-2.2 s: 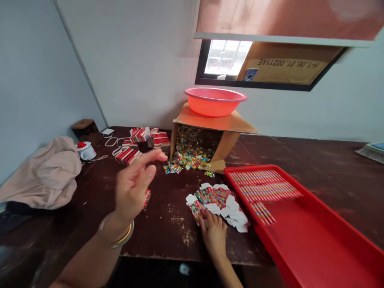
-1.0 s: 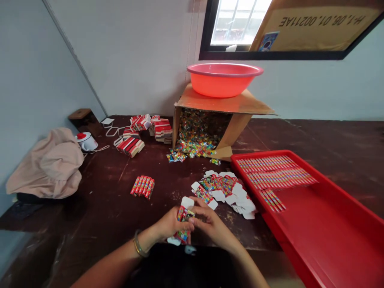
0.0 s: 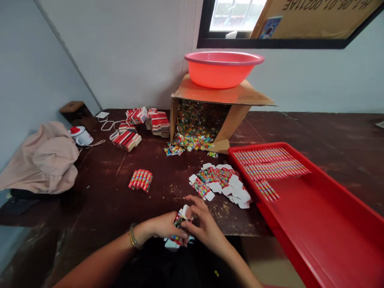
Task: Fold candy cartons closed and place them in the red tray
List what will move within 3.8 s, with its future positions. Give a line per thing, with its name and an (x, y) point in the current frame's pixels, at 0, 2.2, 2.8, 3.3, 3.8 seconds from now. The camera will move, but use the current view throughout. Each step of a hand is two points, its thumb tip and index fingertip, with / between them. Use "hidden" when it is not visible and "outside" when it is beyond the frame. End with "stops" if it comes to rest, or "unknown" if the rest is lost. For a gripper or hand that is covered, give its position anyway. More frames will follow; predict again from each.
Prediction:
colorful candy carton: (179, 227) (193, 242) (191, 256) (187, 260) (190, 219)
left hand: (190, 240)/(189, 234) (190, 223)/(186, 214) (192, 233)/(201, 249) (188, 245)/(196, 245) (182, 225)/(183, 218)
right hand: (184, 221)/(186, 219) (200, 228)/(193, 230) (195, 231)/(196, 246) (193, 241)/(186, 239) (196, 216)/(193, 219)

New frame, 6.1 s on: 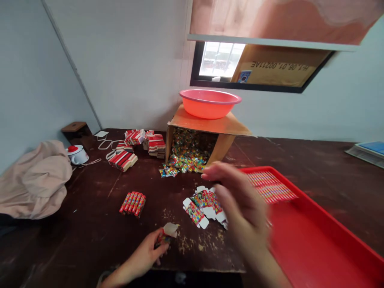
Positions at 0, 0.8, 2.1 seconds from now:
colorful candy carton: (164, 238) (154, 230) (172, 241)
left hand: (171, 242)/(171, 234) (160, 229)/(160, 227) (172, 244)/(177, 240)

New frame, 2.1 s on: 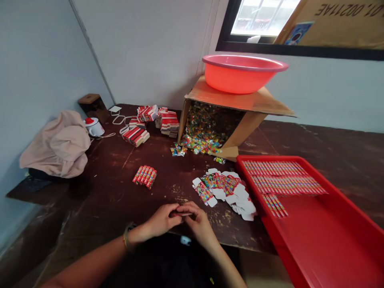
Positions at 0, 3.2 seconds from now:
colorful candy carton: (182, 214) (185, 206)
left hand: (181, 216)/(186, 213) (176, 167)/(179, 145)
right hand: (182, 214)/(179, 211) (193, 199)/(190, 195)

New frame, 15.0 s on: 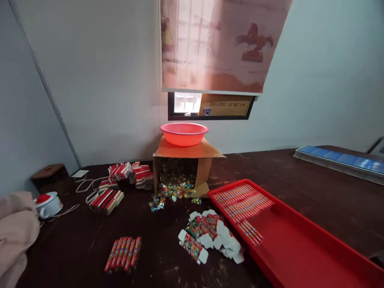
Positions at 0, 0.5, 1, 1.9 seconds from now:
colorful candy carton: (193, 247) (193, 247) (193, 247) outside

